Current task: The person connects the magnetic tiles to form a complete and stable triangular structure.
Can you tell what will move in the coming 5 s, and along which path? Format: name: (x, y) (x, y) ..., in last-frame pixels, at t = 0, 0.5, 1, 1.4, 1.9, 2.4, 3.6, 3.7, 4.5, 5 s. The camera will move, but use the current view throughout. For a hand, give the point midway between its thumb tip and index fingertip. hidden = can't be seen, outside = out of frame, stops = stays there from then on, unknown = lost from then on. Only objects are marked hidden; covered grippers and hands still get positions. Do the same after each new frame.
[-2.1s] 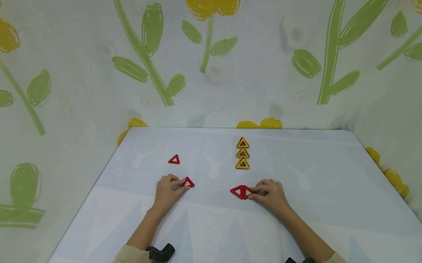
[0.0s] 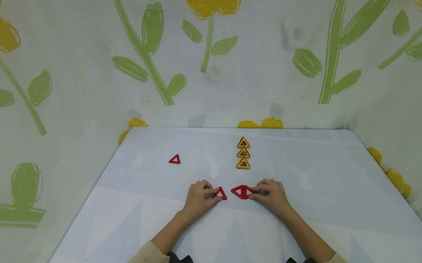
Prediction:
red and yellow triangular magnetic tile: (220, 194) (228, 197) (232, 198) stops
red and yellow triangular magnetic tile: (175, 159) (175, 159) (175, 159) (175, 159) (175, 159) (175, 159) (176, 159) (177, 160) (191, 162) (200, 164)
left hand: (219, 195) (227, 198) (231, 200) (228, 199) (207, 189) (184, 172) (176, 160) (177, 161) (191, 163) (200, 165)

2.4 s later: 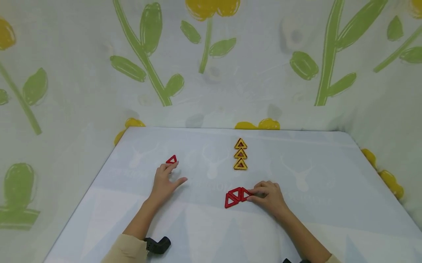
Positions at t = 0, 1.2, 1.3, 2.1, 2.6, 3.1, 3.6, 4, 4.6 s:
red and yellow triangular magnetic tile: (172, 160) (173, 160) (174, 161) (188, 162) (197, 165) (207, 168) (214, 172) (222, 176) (229, 181)
left hand: (181, 172) (174, 160) (174, 161) (189, 164) (198, 165) (207, 169) (214, 174) (222, 179) (229, 184)

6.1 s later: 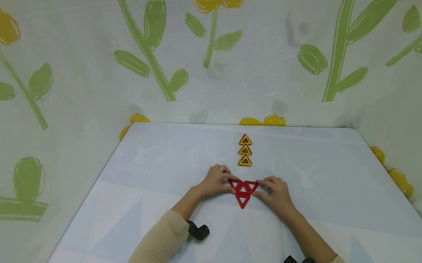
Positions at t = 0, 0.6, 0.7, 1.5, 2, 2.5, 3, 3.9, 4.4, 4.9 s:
red and yellow triangular magnetic tile: (243, 200) (244, 200) (244, 200) (245, 202) (245, 201) (245, 201) (245, 201) (250, 198) (253, 194) (252, 191)
red and yellow triangular magnetic tile: (235, 185) (236, 185) (236, 185) (238, 185) (241, 186) (242, 186) (242, 186) (240, 191) stops
red and yellow triangular magnetic tile: (251, 186) (252, 186) (252, 186) (252, 186) (250, 186) (248, 186) (247, 186) (246, 189) (244, 187) (242, 186)
right hand: (254, 189) (254, 189) (255, 189) (256, 185) (252, 190) (249, 191) (248, 192) (246, 198) (252, 196) (255, 194)

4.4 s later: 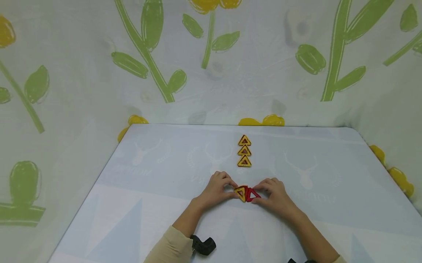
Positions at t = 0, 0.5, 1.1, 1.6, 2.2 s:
red and yellow triangular magnetic tile: (253, 195) (252, 192) (247, 193) (247, 188) (247, 179)
red and yellow triangular magnetic tile: (241, 193) (241, 192) (242, 193) (243, 189) (244, 180)
left hand: (237, 194) (236, 194) (237, 195) (238, 192) (239, 184)
right hand: (251, 197) (255, 195) (250, 194) (247, 194) (249, 185)

